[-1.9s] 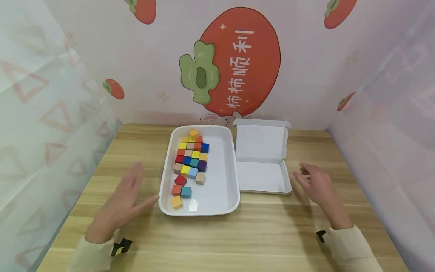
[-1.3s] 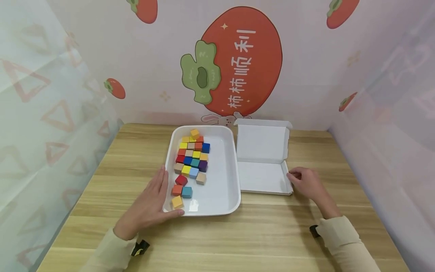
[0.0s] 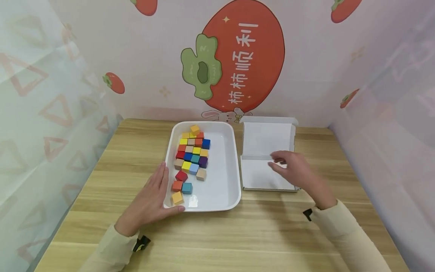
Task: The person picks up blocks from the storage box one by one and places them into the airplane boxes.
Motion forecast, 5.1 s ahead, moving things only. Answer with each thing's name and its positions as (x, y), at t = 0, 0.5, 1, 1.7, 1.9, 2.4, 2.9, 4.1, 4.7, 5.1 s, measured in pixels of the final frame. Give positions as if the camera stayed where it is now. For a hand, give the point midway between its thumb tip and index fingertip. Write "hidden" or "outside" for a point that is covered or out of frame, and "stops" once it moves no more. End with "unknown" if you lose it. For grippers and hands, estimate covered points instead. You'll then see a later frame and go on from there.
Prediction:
natural wood cube: (201, 175) (201, 175) (201, 175) (201, 173) (204, 172) (241, 161) (250, 160) (247, 160) stops
right hand: (271, 162) (222, 170) (203, 176) (200, 177) (202, 175) (241, 165) (252, 162) (248, 161) (244, 159) (223, 167)

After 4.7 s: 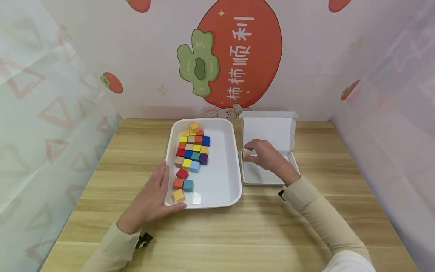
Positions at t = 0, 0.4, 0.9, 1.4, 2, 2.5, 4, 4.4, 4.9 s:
teal-blue cube: (188, 185) (188, 185) (188, 185) (187, 185) (211, 173) (250, 163) (246, 162) stops
right hand: (244, 155) (222, 164) (194, 186) (187, 189) (212, 176) (253, 165) (248, 162) (230, 151) (207, 133)

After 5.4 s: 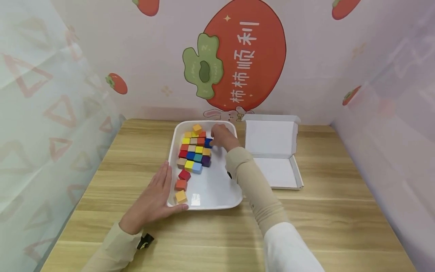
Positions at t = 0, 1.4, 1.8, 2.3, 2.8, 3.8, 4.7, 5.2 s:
dark blue cube: (209, 143) (233, 137) (250, 147) (252, 167) (249, 171) stops
right hand: (209, 141) (234, 137) (253, 149) (255, 169) (253, 173) (227, 141) (209, 150) (206, 152)

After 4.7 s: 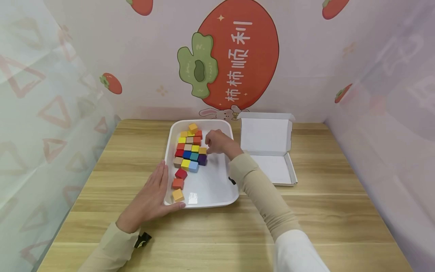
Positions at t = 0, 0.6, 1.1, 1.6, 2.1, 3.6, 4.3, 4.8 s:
yellow-orange cube: (203, 150) (202, 150) (203, 150) (206, 140) (235, 143) (249, 176) stops
right hand: (205, 149) (202, 151) (202, 151) (206, 142) (235, 146) (251, 178) (249, 177) (244, 159)

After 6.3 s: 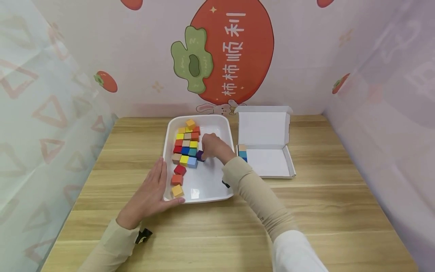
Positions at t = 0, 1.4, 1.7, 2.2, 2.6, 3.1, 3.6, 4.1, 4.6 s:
purple cube: (200, 156) (249, 139) (254, 144) (252, 150) stops
right hand: (201, 155) (250, 141) (257, 145) (255, 151) (254, 151) (253, 147) (228, 135) (199, 142) (195, 151)

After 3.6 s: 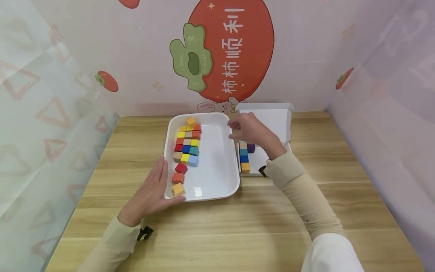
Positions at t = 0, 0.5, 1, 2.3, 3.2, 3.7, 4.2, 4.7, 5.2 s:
teal-green cube: (194, 151) (194, 151) (194, 151) (217, 140) (253, 151) stops
right hand: (228, 133) (199, 141) (196, 149) (218, 142) (256, 153) (256, 156) (253, 148) (220, 139) (192, 143)

